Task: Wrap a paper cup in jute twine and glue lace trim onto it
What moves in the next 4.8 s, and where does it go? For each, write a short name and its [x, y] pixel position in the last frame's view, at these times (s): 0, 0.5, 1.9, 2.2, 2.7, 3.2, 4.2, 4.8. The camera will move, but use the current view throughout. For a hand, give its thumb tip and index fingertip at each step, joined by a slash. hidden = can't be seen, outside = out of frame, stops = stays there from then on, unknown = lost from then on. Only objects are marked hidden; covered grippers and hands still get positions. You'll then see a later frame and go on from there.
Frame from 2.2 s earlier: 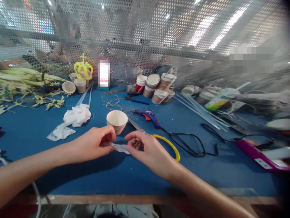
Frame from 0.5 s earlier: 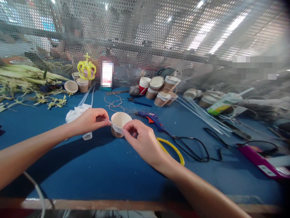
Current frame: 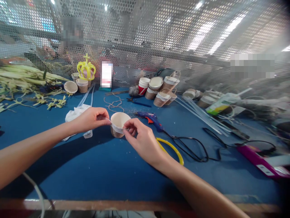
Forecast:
twine-wrapped paper cup: [120, 125] [121, 147] [129, 156] [128, 159] [126, 164] [122, 171] [125, 152] [128, 149]
white lace strip: [117, 128] [123, 135] [129, 143] [128, 144] [126, 146] [124, 148] [125, 143] [123, 143]
left hand: [112, 122]/[107, 122] [114, 130]/[107, 126] [118, 140]/[108, 142] [119, 143]/[108, 143] [120, 147]/[123, 142] [112, 148]/[121, 145] [125, 144]/[121, 132] [121, 132]/[111, 140]
right hand: [126, 131]/[125, 130] [134, 134]/[133, 129] [143, 142]/[141, 136] [142, 143]/[140, 137] [141, 145]/[140, 139] [141, 146]/[133, 140] [130, 148]/[132, 140] [134, 145]/[140, 145]

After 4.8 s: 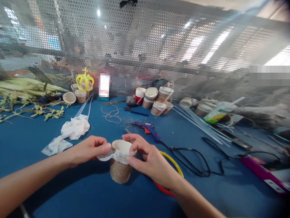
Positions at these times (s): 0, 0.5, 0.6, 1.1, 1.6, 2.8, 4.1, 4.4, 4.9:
twine-wrapped paper cup: [121, 163] [120, 171] [120, 173] [120, 171] [119, 155] [111, 165] [110, 145] [111, 148] [108, 147]
white lace strip: [116, 156] [119, 158] [119, 159] [120, 156] [120, 166] [106, 155] [110, 159] [111, 161] [109, 156]
left hand: [113, 145]/[105, 153] [114, 154]/[105, 153] [114, 154]/[105, 153] [110, 150]/[103, 150] [115, 155]/[114, 142] [102, 159]/[122, 153] [108, 159]/[116, 140] [112, 158]/[114, 139] [111, 150]/[112, 140]
right hand: [127, 158]/[133, 159] [127, 162]/[134, 161] [128, 162]/[134, 161] [128, 161]/[133, 158] [128, 155]/[130, 149] [129, 152]/[124, 139] [147, 128]/[151, 133] [148, 131]/[149, 129] [144, 138]/[143, 140]

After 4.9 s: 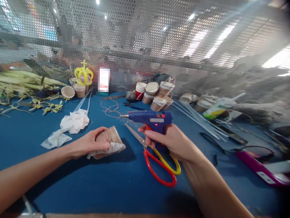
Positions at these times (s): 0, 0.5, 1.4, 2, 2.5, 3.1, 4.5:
blue hot glue gun: [153, 121] [152, 133] [149, 134] [149, 135] [149, 137] [151, 138] [152, 140]
right hand: [144, 132]/[143, 133] [143, 143]/[154, 153] [142, 143]/[154, 152] [142, 144]/[156, 157] [143, 146]/[155, 155] [142, 147]/[143, 149] [143, 149]/[148, 152]

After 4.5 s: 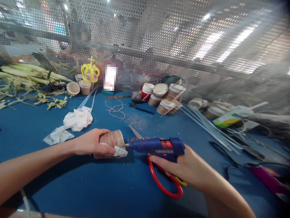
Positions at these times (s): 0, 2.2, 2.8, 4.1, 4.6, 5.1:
twine-wrapped paper cup: [111, 142] [117, 140] stops
white lace strip: [117, 152] [111, 153] stops
blue hot glue gun: [159, 147] [161, 122] stops
red and yellow scissors: [158, 167] [181, 154] [153, 127] [124, 116] [127, 116] [153, 152]
translucent glue stick: hidden [85, 97] [116, 89] [101, 100] [107, 105] [109, 104]
left hand: [115, 151]/[115, 141] [89, 98]/[91, 100] [105, 100]/[110, 100] [101, 104]/[98, 110] [100, 105]/[96, 111] [107, 107]/[106, 105]
right hand: [148, 156]/[154, 159] [167, 150]/[163, 146] [138, 124]/[138, 123] [110, 109]/[116, 121] [112, 109]/[118, 121] [147, 146]/[148, 142]

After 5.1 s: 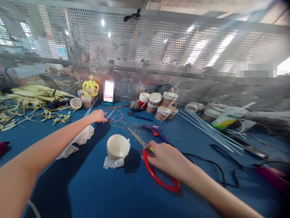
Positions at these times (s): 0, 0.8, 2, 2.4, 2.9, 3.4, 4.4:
blue hot glue gun: [156, 131] [158, 131] [162, 113] [166, 120] [162, 122] [156, 125] [169, 130]
red and yellow scissors: [153, 159] [161, 176] stops
translucent glue stick: [109, 115] [94, 109] [109, 99] [126, 110] [128, 118] [118, 132] [110, 152]
left hand: [107, 118]/[106, 116] [104, 101]/[106, 104] [111, 96]/[113, 99] [123, 107]/[124, 108] [130, 121]/[134, 119] [137, 128]/[141, 127] [136, 137]/[144, 136]
right hand: [147, 153]/[148, 149] [158, 134]/[160, 133] [158, 123]/[162, 127] [169, 120]/[158, 125] [165, 122]/[155, 130] [158, 128]/[148, 135] [162, 142]/[146, 145]

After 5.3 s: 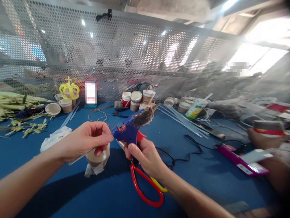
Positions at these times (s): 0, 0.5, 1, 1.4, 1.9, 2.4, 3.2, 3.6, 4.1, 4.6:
twine-wrapped paper cup: [97, 158] [97, 158] [97, 158] [97, 158] [97, 158] [97, 158] [96, 152] [102, 157] [105, 153] [104, 156]
white lace strip: [95, 170] [95, 170] [95, 170] [95, 170] [95, 170] [95, 168] [97, 166] [105, 162] [103, 160] [104, 160]
blue hot glue gun: [131, 129] [130, 129] [130, 127] [138, 122] [145, 119] [140, 119] [145, 124] [133, 131] [130, 139] [131, 139]
translucent glue stick: [90, 150] [92, 150] [90, 154] [117, 163] [219, 139] [151, 156] [198, 144] [191, 165] [180, 179] [182, 174]
left hand: [117, 137]/[107, 141] [113, 135]/[108, 148] [116, 137]/[109, 147] [111, 129]/[112, 130] [138, 145]/[138, 144] [140, 146]/[136, 137] [89, 160]/[93, 158] [100, 156]/[106, 142] [112, 147]/[113, 143] [111, 148]/[113, 141]
right hand: [128, 141]/[130, 157] [128, 139]/[130, 156] [121, 141]/[126, 143] [130, 133]/[133, 135] [145, 123]/[134, 140] [130, 131]/[126, 132] [133, 131]/[132, 130] [120, 139]/[118, 136] [116, 146]/[118, 145] [117, 146]/[118, 147]

